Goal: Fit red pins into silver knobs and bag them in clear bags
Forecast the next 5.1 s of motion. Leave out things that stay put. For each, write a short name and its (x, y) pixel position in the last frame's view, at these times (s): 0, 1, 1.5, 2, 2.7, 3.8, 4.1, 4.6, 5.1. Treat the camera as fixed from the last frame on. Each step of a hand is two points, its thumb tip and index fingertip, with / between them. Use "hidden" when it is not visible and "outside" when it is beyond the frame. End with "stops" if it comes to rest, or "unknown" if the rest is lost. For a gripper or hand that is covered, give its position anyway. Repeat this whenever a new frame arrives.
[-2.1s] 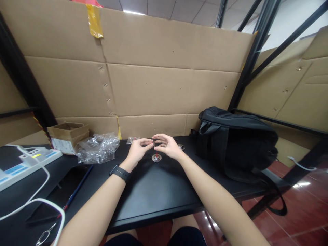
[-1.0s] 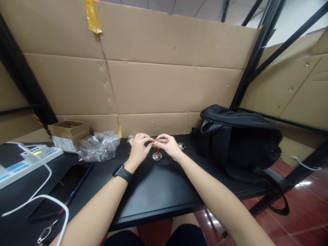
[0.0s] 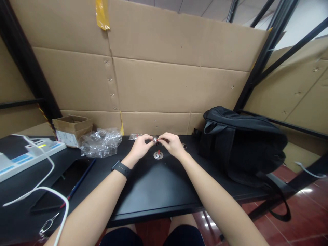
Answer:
silver knob: (155, 140) (151, 149) (154, 150) (155, 150) (155, 154) stops
silver knob with red pin: (158, 155) (158, 155) (161, 148) (160, 147) (161, 151) (162, 152) (162, 152) (163, 152) (165, 151)
red pin: (155, 141) (150, 146) (153, 147) (153, 147) (157, 152) stops
left hand: (156, 140)/(156, 142) (151, 146)/(152, 148) (152, 147)/(154, 149) (154, 147)/(155, 148) (131, 140)/(129, 139) (116, 148)/(112, 145) (113, 150)/(112, 142) (102, 139)/(102, 134) (153, 142)/(159, 140)
right hand: (159, 140)/(157, 142) (159, 154)/(158, 152) (163, 146)/(163, 148) (162, 145)/(163, 147) (163, 148)/(163, 151) (164, 148)/(164, 151) (163, 149)/(164, 151) (164, 149)/(165, 151) (166, 148)/(167, 150)

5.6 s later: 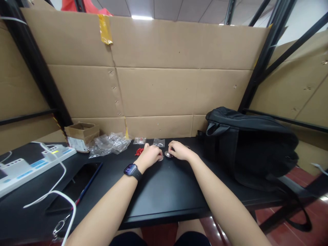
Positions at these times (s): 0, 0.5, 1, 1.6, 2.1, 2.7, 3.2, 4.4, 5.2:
silver knob: (161, 158) (158, 156) (159, 150) (160, 144) (161, 143) (172, 144) hidden hidden hidden
silver knob with red pin: (168, 154) (166, 151) (167, 150) (162, 143) (163, 143) (174, 144) (172, 153) hidden hidden
small clear plastic bag: (159, 143) (159, 143) (159, 143) hidden hidden (161, 147) (162, 148) stops
left hand: (161, 156)/(161, 159) (156, 154)/(156, 157) (154, 143)/(156, 144) (158, 143)/(159, 144) (159, 142)/(159, 142) (161, 157)/(164, 156) (164, 159)/(171, 157) (160, 161)/(170, 159) (158, 152)/(158, 152)
right hand: (169, 151)/(170, 153) (168, 149)/(168, 152) (168, 146)/(169, 148) (162, 141)/(162, 141) (161, 144)/(161, 138) (172, 149)/(171, 143) (173, 157)/(172, 153) (166, 152)/(167, 145) (166, 153)/(164, 149)

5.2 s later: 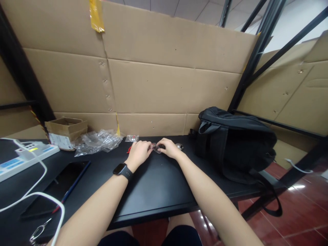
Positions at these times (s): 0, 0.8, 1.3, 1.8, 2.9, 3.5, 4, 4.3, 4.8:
small clear plastic bag: (155, 148) (156, 149) (154, 148) (157, 149) (137, 136) (143, 137) stops
silver knob: hidden hidden hidden hidden hidden (178, 146) (178, 145) (175, 139) (156, 143)
left hand: (151, 149)/(151, 150) (149, 150)/(152, 151) (150, 151)/(151, 151) (151, 153)/(154, 145) (136, 152)/(141, 148) (142, 145)/(143, 147) (152, 150)/(154, 149) (154, 148)/(154, 146) (154, 145)/(156, 146)
right hand: (159, 150)/(157, 147) (162, 150)/(157, 143) (159, 148)/(156, 148) (160, 152)/(158, 145) (145, 138)/(142, 137) (180, 152)/(176, 143) (179, 150)/(176, 143) (173, 145)/(171, 136) (156, 151)/(154, 139)

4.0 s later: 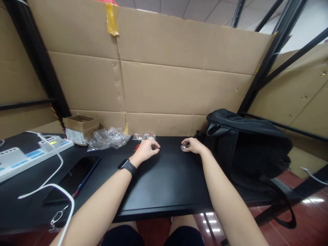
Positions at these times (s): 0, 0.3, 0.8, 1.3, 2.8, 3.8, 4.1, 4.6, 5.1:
silver knob: (184, 146) (181, 140) (163, 143) stops
left hand: (159, 150)/(160, 149) (161, 148)/(161, 146) (160, 145)/(162, 146) stops
right hand: (185, 151)/(182, 145) (179, 146)/(177, 137) (163, 151)/(161, 139) (163, 149)/(162, 137) (161, 149)/(162, 140) (160, 150)/(161, 137) (160, 147)/(162, 138) (160, 152)/(162, 141) (162, 144)/(162, 144)

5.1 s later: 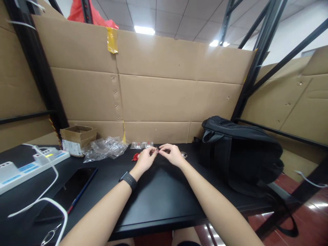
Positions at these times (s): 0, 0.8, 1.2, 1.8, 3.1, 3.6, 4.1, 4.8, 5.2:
silver knob: (158, 150) (159, 164) stops
silver knob: (184, 154) (182, 154) (181, 154) (181, 154) (158, 149) (157, 149) (156, 149) (157, 150) (158, 151)
left hand: (157, 152)/(158, 152) (160, 161)/(161, 161) (144, 151)/(150, 149) (145, 157)/(147, 157) (159, 151)/(158, 148) (156, 149)/(157, 149) (154, 150)/(155, 150) (156, 150)/(156, 152) (157, 152)/(158, 153)
right hand: (160, 152)/(159, 152) (165, 155)/(163, 156) (183, 159)/(178, 151) (182, 154)/(180, 151) (159, 154)/(159, 144) (158, 155)/(159, 144) (156, 154)/(158, 147) (158, 151)/(157, 151) (160, 153)/(158, 154)

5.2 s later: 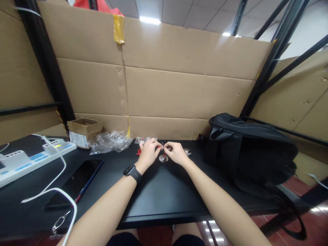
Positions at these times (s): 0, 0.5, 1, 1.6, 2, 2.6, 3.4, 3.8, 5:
silver knob: (163, 159) (163, 159) (163, 159) (165, 148) (165, 144) (162, 148) (169, 145) (175, 142) (169, 158)
silver knob: (163, 147) (162, 152) (157, 154) (159, 152) (160, 147) (160, 148) (167, 145) (172, 142) (167, 158)
small clear plastic bag: hidden hidden hidden hidden hidden hidden hidden (156, 146) (162, 156)
red pin: (165, 156) (164, 155) (164, 154) (167, 147) hidden hidden hidden hidden hidden
red pin: hidden (163, 152) (156, 152) (157, 150) (158, 145) hidden hidden hidden hidden
left hand: (162, 147)/(162, 149) (162, 155)/(163, 153) (156, 151)/(157, 153) (157, 149)/(158, 151) (161, 147)/(160, 147) (160, 148)/(161, 148) (126, 140)/(127, 137) (149, 147)/(154, 143) (166, 170)/(172, 163)
right hand: (165, 149)/(163, 150) (166, 151)/(166, 153) (165, 156)/(162, 152) (168, 147)/(168, 149) (168, 143)/(168, 145) (161, 150)/(160, 143) (166, 148)/(166, 142) (170, 145)/(171, 138) (173, 161)/(170, 157)

